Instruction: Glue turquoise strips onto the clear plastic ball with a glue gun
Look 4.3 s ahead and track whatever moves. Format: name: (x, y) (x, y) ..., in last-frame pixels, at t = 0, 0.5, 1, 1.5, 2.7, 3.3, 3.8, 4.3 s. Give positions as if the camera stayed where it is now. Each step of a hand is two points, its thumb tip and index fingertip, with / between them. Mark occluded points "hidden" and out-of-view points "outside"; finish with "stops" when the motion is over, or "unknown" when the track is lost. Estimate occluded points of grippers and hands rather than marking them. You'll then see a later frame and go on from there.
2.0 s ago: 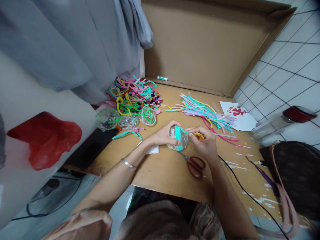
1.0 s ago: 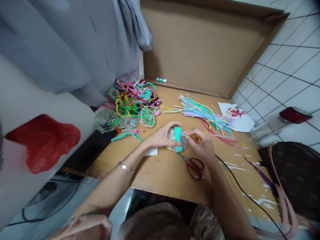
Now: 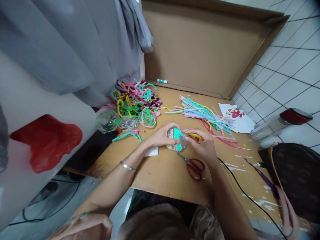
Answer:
yellow glue gun: (198, 137) (198, 137) (198, 137) (198, 137) (204, 125) (201, 126) stops
right hand: (186, 137)/(185, 134) (182, 134)/(179, 133) (183, 132)/(179, 133) (200, 126)/(196, 122) (203, 132)/(207, 130) (201, 134)/(204, 132) stops

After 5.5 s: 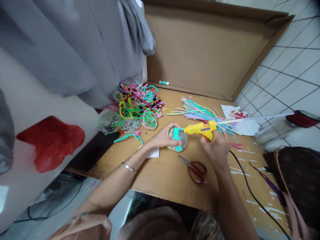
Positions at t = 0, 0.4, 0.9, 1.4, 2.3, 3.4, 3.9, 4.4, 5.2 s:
yellow glue gun: (203, 129) (203, 128) (203, 128) (203, 128) (203, 128) (210, 126) (201, 134) (200, 135) (194, 137)
right hand: (204, 137)/(207, 132) (203, 137)/(206, 134) (204, 137)/(206, 134) (204, 137)/(206, 134) (204, 137)/(206, 133) (204, 133)/(208, 134) (202, 137)/(203, 138) (200, 138)/(204, 141) (186, 133)/(181, 131)

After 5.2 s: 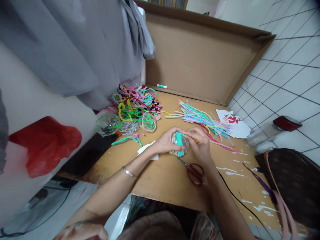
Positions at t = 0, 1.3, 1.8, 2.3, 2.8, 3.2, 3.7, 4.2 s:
left hand: (184, 149)/(182, 135) (183, 148)/(181, 135) (184, 148)/(183, 134) (185, 147)/(185, 134) (185, 146)/(185, 136) (184, 159)/(186, 136) (183, 152)/(184, 134) (182, 150)/(182, 133)
right hand: (186, 135)/(180, 134) (184, 140)/(182, 140) (185, 139)/(183, 139) (186, 139)/(184, 139) (186, 139)/(184, 138) (187, 138)/(184, 138) (188, 138)/(186, 136) (190, 137)/(187, 136)

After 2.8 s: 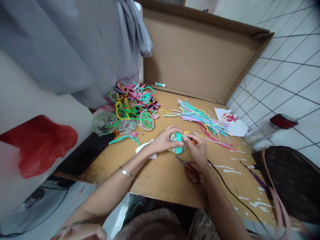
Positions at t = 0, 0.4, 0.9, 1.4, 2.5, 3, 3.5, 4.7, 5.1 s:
left hand: (183, 145)/(183, 135) (182, 157)/(184, 135) (181, 151)/(182, 133) (180, 148)/(181, 131) (180, 150)/(183, 134) (181, 150)/(183, 133) (181, 151)/(183, 133) (180, 149)/(181, 131) (180, 147)/(180, 130)
right hand: (184, 137)/(182, 137) (185, 137)/(182, 137) (186, 136)/(184, 134) (188, 135)/(185, 135) (185, 136)/(182, 137) (188, 136)/(184, 135) (182, 121)/(176, 120) (195, 155)/(191, 157) (189, 157)/(186, 158)

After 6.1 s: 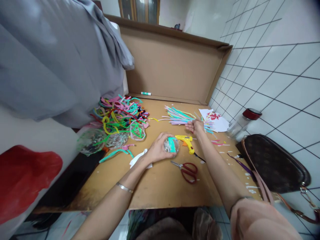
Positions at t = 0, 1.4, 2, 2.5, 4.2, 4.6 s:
bunch of straight pastel pipe cleaners: (186, 117) (186, 122) (189, 122) (187, 122) (188, 124) (188, 124)
right hand: (192, 120)/(193, 117) (198, 126)/(197, 123) (201, 106)/(198, 106) (196, 125)/(197, 125) unknown

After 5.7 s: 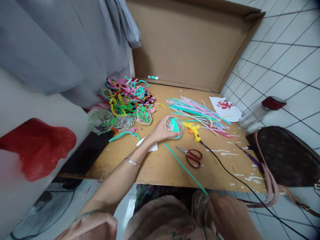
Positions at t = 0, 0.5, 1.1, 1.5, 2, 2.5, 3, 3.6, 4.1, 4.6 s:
yellow glue gun: (193, 128) (193, 128) (192, 127) (197, 124) (216, 116) (205, 121) (201, 122) stops
turquoise pipe cleaner: (187, 171) (165, 145) stops
left hand: (178, 134)/(175, 118) (181, 137)/(179, 121) (181, 139)/(179, 123) (181, 139)/(179, 123) stops
right hand: (209, 202)/(211, 210) (189, 142)/(187, 152) (188, 132)/(197, 130) (196, 129)/(203, 126) (211, 117)/(209, 121) (202, 127)/(205, 124) (200, 126)/(204, 126) stops

